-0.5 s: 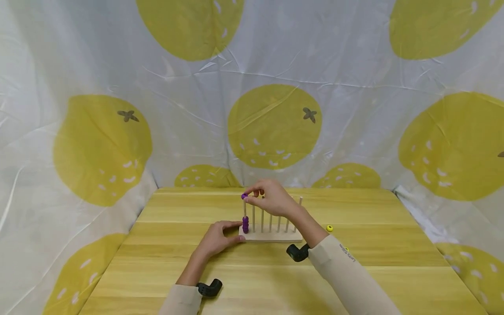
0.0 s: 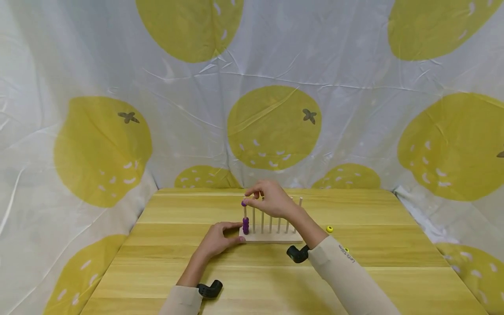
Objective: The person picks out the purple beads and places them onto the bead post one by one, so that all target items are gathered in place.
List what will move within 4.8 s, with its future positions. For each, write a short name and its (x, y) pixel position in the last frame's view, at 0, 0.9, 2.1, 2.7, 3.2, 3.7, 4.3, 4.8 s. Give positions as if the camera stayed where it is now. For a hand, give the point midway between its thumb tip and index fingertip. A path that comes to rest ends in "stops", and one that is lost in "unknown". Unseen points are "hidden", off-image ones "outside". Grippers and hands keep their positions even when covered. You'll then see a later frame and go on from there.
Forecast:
purple bead: (244, 203) (246, 217) stops
right hand: (238, 201) (248, 197) (311, 202) (316, 221) (317, 233) (316, 237) stops

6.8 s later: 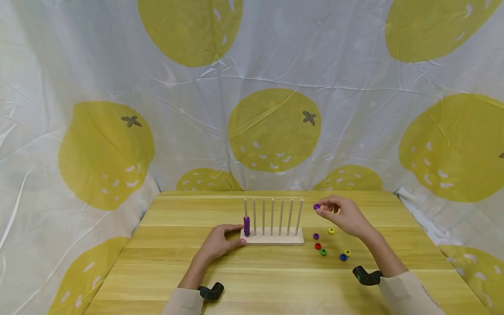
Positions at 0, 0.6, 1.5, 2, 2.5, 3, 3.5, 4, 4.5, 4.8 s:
purple bead: (317, 207) (302, 193) (270, 189) (254, 193) (247, 196) (245, 199) (245, 200) (246, 215) stops
right hand: (312, 210) (297, 197) (265, 193) (249, 197) (241, 200) (239, 202) (239, 203) (241, 201) (249, 200) (260, 199)

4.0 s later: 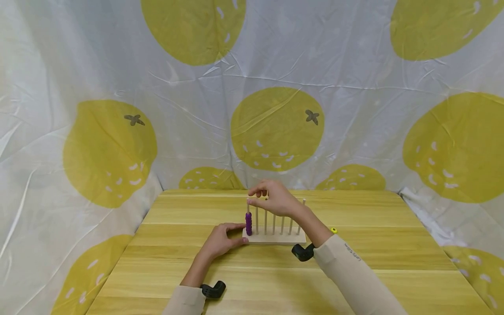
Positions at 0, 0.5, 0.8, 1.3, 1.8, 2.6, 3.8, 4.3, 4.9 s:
right hand: (243, 200) (252, 199) (263, 198) (288, 197) (310, 208) (318, 228) (313, 237) stops

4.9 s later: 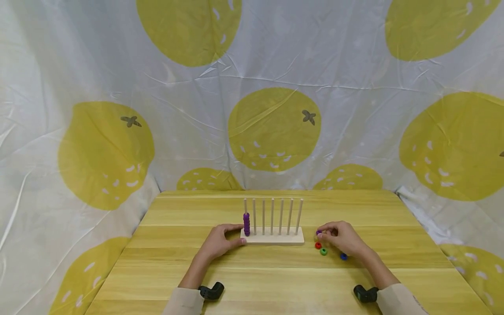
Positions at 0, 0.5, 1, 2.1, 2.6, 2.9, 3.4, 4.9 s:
purple bead: (319, 233) (320, 219) (319, 204) (292, 191) (275, 189) (259, 191) (247, 195) (245, 212)
right hand: (313, 235) (314, 223) (313, 208) (287, 194) (268, 192) (253, 194) (241, 198) unknown

